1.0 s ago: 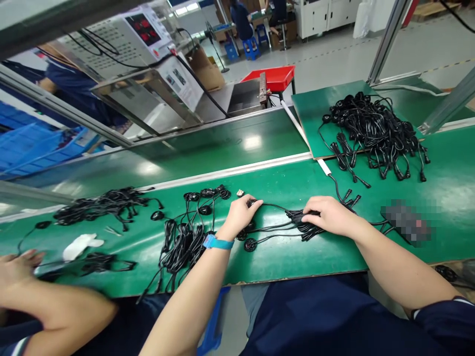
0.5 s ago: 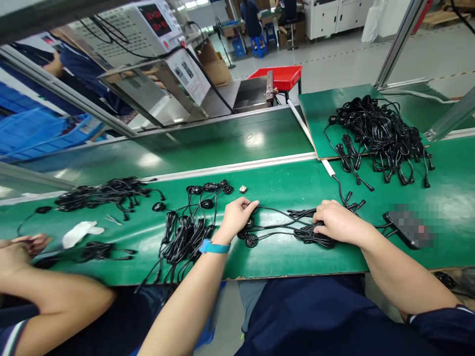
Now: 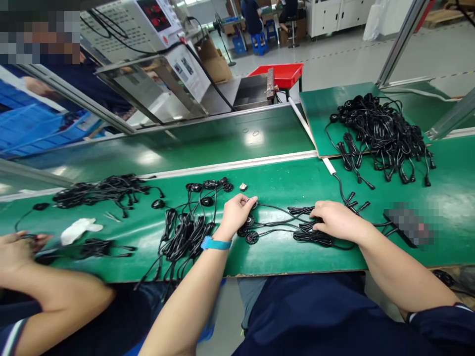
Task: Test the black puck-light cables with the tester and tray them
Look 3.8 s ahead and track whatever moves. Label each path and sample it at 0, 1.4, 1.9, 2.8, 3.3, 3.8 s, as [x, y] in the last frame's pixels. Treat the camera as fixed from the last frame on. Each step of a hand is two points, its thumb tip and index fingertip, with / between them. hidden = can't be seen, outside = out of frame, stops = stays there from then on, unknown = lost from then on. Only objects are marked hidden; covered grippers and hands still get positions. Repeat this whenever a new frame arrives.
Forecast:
black puck-light cable: [298, 211] [310, 189] stops
black puck-light cable: [307, 225] [295, 207] [304, 204] [309, 203] stops
black puck-light cable: [310, 238] [310, 238] [310, 238] [305, 256] [307, 233] [302, 230]
left hand: [257, 199]/[248, 207] [241, 240]/[238, 229] [250, 205]/[243, 216] [252, 245]/[249, 236] [249, 245]/[241, 253] [246, 240]/[240, 247]
right hand: [314, 227]/[315, 225] [306, 211]/[302, 207] [315, 202]/[313, 200] [323, 257]/[321, 254] [320, 230]/[318, 222] [314, 232]/[315, 231]

